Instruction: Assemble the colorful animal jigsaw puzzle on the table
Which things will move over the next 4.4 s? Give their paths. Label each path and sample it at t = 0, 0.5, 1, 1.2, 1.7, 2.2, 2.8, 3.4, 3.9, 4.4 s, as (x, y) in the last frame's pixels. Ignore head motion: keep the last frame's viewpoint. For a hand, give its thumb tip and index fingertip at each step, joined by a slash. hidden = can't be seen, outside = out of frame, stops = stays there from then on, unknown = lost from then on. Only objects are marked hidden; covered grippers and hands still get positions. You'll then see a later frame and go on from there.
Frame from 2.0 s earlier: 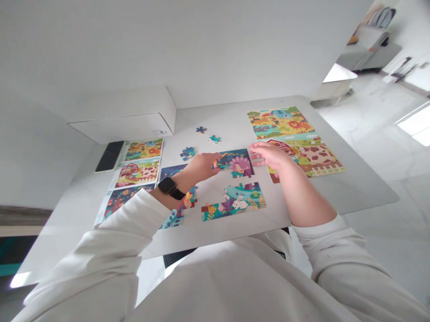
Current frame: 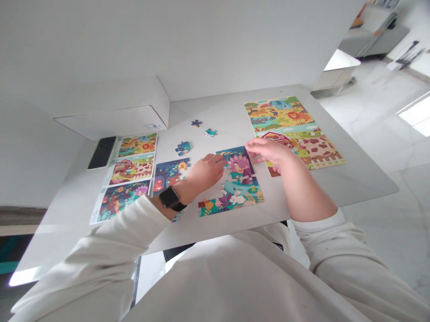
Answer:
left hand: (223, 169)/(226, 165) (228, 174)/(236, 170) (228, 175)/(236, 170) (231, 174)/(236, 168) (237, 187)/(240, 171) (237, 186)/(241, 171) (238, 186)/(240, 171) (238, 206)/(239, 190) (237, 207)/(238, 192) (238, 204)/(240, 187)
right hand: (244, 148)/(245, 149) (261, 188)/(252, 182) (248, 165)/(240, 160) (248, 166)/(241, 163) (261, 203)/(253, 187) (259, 202)/(254, 192) (261, 202)/(254, 191) (270, 176)/(267, 173) stops

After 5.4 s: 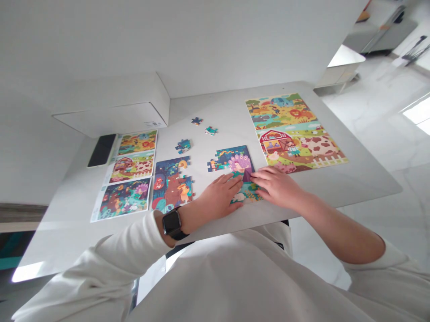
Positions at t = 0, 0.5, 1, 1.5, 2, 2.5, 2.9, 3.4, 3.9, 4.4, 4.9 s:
bear puzzle section: (173, 185) (173, 185) (171, 189) (179, 185) stops
teal and white puzzle piece: (211, 131) (211, 131) (211, 131) (211, 131) (211, 131) (211, 131) (211, 131) (209, 131) (208, 140) (216, 165) (215, 173)
left hand: (242, 204)/(243, 184) (231, 192)/(233, 172) (168, 191)/(170, 174) (189, 196)/(189, 178) (173, 173)/(179, 167) (167, 149)/(165, 149) (164, 151)/(167, 151) (169, 153)/(172, 153) (171, 155)/(175, 154) (204, 164)/(206, 160) (211, 175)/(214, 172)
right hand: (257, 190)/(247, 184) (250, 188)/(241, 174) (229, 186)/(224, 162) (227, 188)/(220, 168) (227, 182)/(222, 162) (231, 153)/(228, 144) (216, 137)/(220, 130) (212, 135)/(214, 128) (210, 141)/(211, 135) (219, 164)/(221, 159) (216, 173)/(216, 166)

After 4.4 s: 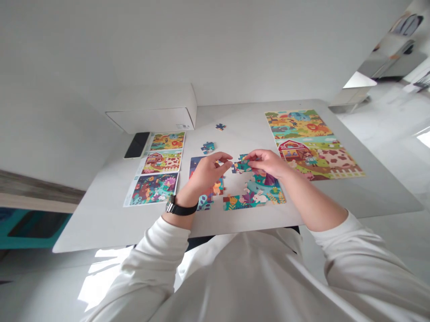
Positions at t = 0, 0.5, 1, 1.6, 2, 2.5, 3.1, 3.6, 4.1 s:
teal and white puzzle piece: (243, 165) (241, 172) (241, 179) (240, 178) (241, 178) (238, 176) (238, 179) (239, 181) (239, 187)
left hand: (232, 163)/(232, 161) (236, 174)/(237, 172) (238, 182)/(235, 184) (237, 180)/(234, 185) (238, 178)/(236, 179) (236, 178)/(232, 178) (238, 179)/(234, 178) (235, 182)/(237, 177) (236, 185)/(237, 183)
right hand: (245, 165)/(244, 161) (241, 172)/(240, 167) (240, 174)/(241, 174) (242, 176)/(241, 172) (241, 175)/(241, 173) (242, 175)/(241, 171) (242, 178)/(241, 175) (242, 179)/(241, 177) (245, 184)/(245, 185)

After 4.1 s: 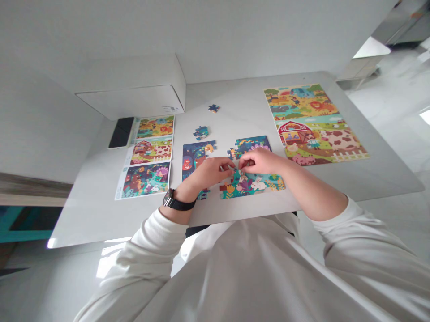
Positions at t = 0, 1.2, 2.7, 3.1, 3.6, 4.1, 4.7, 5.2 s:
blue-teal puzzle edge piece: (202, 131) (202, 131) (200, 127) (210, 144) (230, 159) (229, 162) (229, 159) (230, 158)
left hand: (233, 173)/(234, 171) (237, 182)/(243, 178) (202, 132)/(204, 127) (211, 141)/(203, 141) (230, 161)/(221, 160) (231, 162)/(227, 163) (229, 162)/(224, 163) (226, 160)/(222, 164)
right hand: (243, 172)/(242, 172) (249, 167)/(247, 167) (246, 162)/(242, 165) (241, 160)/(237, 159) (234, 153)/(238, 159) (234, 157)/(240, 163) (236, 159)/(237, 153) (236, 156)/(237, 153)

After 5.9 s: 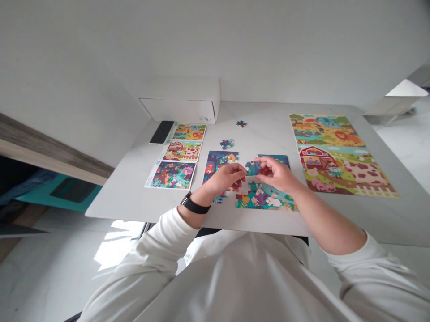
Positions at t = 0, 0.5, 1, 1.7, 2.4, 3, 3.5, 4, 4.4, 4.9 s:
blue-teal puzzle edge piece: (253, 168) (254, 169) (253, 171) (245, 162) (243, 155) stops
dark blue puzzle piece: (225, 143) (225, 143) (225, 143) (225, 143) (225, 143) (225, 143) (225, 143) (225, 143) (225, 143) (241, 142)
left hand: (249, 173)/(244, 177) (248, 172)/(245, 173) (253, 181)/(246, 179) (249, 168)/(243, 171) (228, 157)/(230, 154) (229, 159)/(236, 156) (227, 155)/(233, 152) (222, 143)/(223, 136) (222, 145)/(222, 141) (241, 144)/(232, 141)
right hand: (255, 178)/(252, 163) (257, 177)/(252, 164) (257, 170)/(257, 166) (249, 169)/(245, 158) (247, 159)/(243, 156) (246, 160)/(241, 158) (262, 149)/(248, 147) (270, 138)/(261, 140) (272, 137)/(262, 139) (256, 151)/(251, 134)

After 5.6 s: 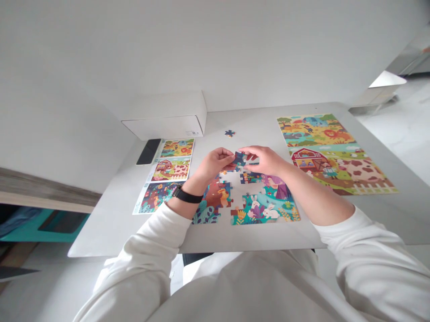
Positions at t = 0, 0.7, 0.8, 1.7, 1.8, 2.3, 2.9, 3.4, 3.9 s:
dark blue puzzle piece: (240, 159) (258, 152) (259, 152) (259, 152) (259, 152) (255, 152) (240, 170) (215, 160) (202, 158)
left hand: (238, 156)/(232, 156) (221, 173)/(226, 169) (221, 173)/(225, 169) (224, 175)/(226, 172) (223, 175)/(226, 171) (223, 172)/(226, 167) (233, 174)/(233, 172) (214, 162)/(214, 162) (199, 159)/(200, 156)
right hand: (244, 167)/(236, 152) (260, 157)/(258, 147) (261, 157)/(259, 148) (261, 157)/(259, 150) (261, 157)/(259, 149) (259, 154)/(254, 146) (246, 169)/(240, 161) (244, 159)/(238, 155) (221, 158)/(214, 151)

